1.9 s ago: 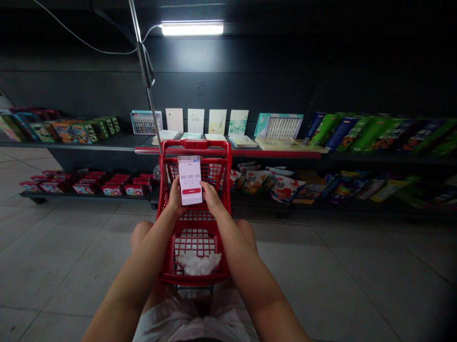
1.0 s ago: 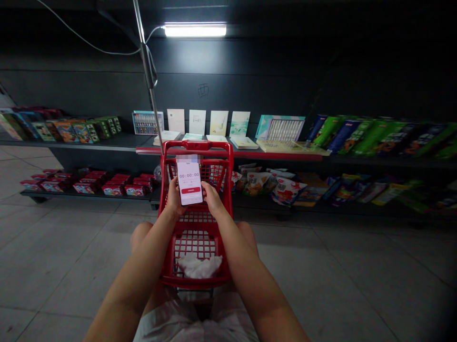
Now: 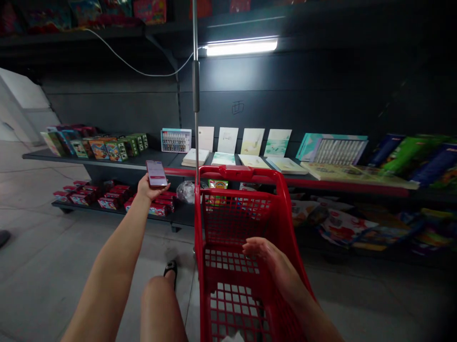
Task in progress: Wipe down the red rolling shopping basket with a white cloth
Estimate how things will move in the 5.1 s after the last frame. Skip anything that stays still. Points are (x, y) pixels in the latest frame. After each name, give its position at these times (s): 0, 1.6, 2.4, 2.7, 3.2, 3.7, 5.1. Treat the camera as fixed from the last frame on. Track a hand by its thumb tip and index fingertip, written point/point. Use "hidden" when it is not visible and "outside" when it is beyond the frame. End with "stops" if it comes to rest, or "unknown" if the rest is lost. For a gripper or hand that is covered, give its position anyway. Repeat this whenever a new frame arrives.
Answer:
white cloth: (233, 337) (233, 337) (229, 299) (227, 287) (238, 265) (241, 250) (193, 207)
red rolling shopping basket: (239, 256) (239, 256) (239, 256) (239, 256) (239, 256) (239, 256) (245, 266)
left hand: (152, 174)/(160, 171) (159, 166)/(158, 172) (214, 250)/(214, 241) (223, 271)/(217, 243) (271, 291)/(254, 261) (262, 281)/(250, 261) outside/(223, 316)
right hand: (264, 242)/(249, 242) (240, 244)/(235, 241) unknown

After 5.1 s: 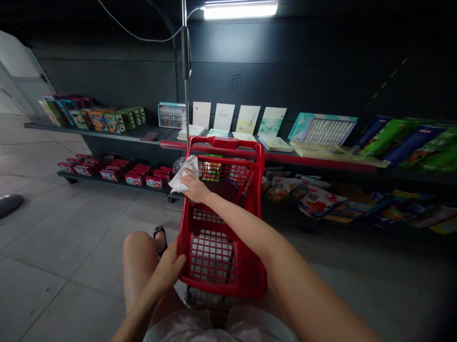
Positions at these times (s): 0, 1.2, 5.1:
white cloth: (184, 175) (188, 166) (200, 274)
left hand: (184, 258)/(195, 236) (183, 268)/(192, 241) (186, 201)/(187, 191)
right hand: (181, 193)/(180, 187) (182, 175)/(182, 159) (239, 247)/(233, 240)

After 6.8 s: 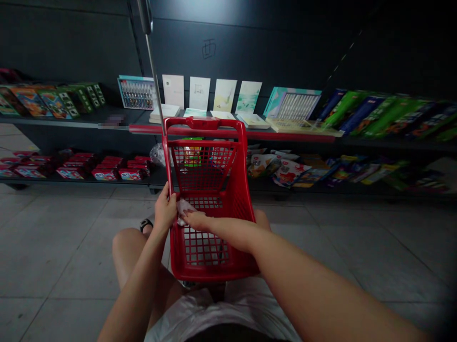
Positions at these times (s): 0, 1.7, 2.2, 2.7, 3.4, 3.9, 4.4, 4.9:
white cloth: (184, 211) hidden hidden (185, 263) (220, 277) (235, 267) (235, 255) (238, 193)
red rolling shopping basket: (208, 201) (210, 208) (210, 203) (209, 199) (206, 201) (205, 202) (200, 205) (194, 203)

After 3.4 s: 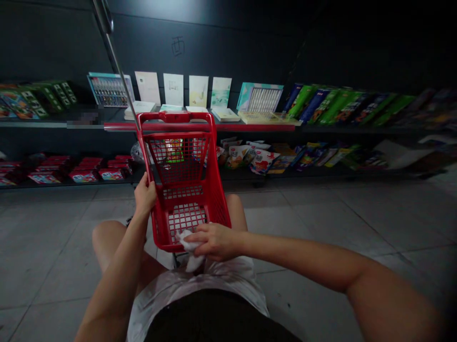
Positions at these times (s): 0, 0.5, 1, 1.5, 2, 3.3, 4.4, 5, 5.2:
white cloth: (191, 248) (202, 239) (202, 229) (206, 178) (204, 169) (214, 139) (214, 153) (201, 168) (186, 179)
red rolling shopping basket: (181, 189) (180, 191) (176, 193) (171, 193) (163, 192) (159, 184) (156, 181) stops
right hand: (206, 255)/(200, 255) (225, 246)/(222, 249) (220, 238)/(215, 240) (214, 185)/(209, 188) (212, 178)/(202, 174) (216, 147)/(209, 144) (217, 166)/(210, 154) (206, 180)/(204, 166) (192, 188)/(188, 175)

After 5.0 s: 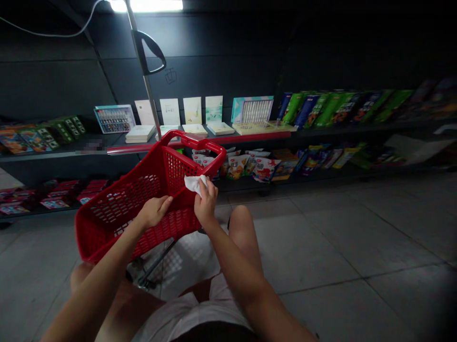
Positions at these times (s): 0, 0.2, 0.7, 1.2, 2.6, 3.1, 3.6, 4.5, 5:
white cloth: (196, 184) (182, 197) (139, 231) (162, 236) (220, 160) (199, 195) (181, 225) hidden hidden
left hand: (173, 200)/(170, 211) (171, 199)/(172, 206) (158, 190)/(169, 215) (158, 201)/(168, 215) (163, 212)/(162, 220) (163, 212)/(164, 217) (163, 212)/(164, 217) (163, 213)/(165, 217) (158, 210)/(158, 224)
right hand: (201, 196)/(199, 182) (188, 205)/(183, 192) (145, 242)/(142, 226) (168, 238)/(159, 233) (217, 175)/(214, 162) unknown

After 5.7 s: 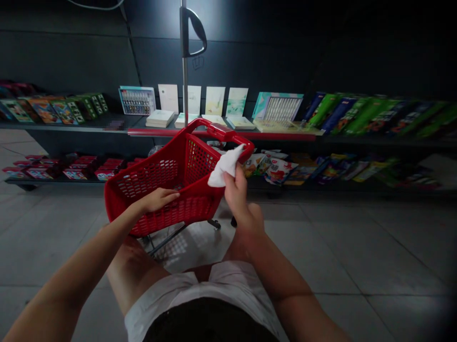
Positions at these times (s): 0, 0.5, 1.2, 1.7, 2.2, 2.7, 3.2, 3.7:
white cloth: (226, 166) (224, 157) (232, 168) (238, 157) (237, 168) (225, 161) (205, 136) (194, 171)
red rolling shopping basket: (175, 182) (171, 183) (164, 185) (163, 182) (164, 182) (167, 178) (174, 174) (169, 172)
left hand: (179, 194)/(179, 200) (177, 198)/(169, 203) (160, 203)/(153, 204) (220, 188)/(214, 174) (220, 195)/(210, 192) (200, 213)/(194, 204) (208, 220)/(202, 204) (207, 220)/(195, 205)
right hand: (222, 173)/(220, 162) (229, 165)/(220, 159) (243, 171)/(229, 171) (253, 159)/(235, 157) (253, 160)/(235, 163) (243, 158)/(226, 157) (220, 136)/(205, 135) (195, 184)/(194, 184)

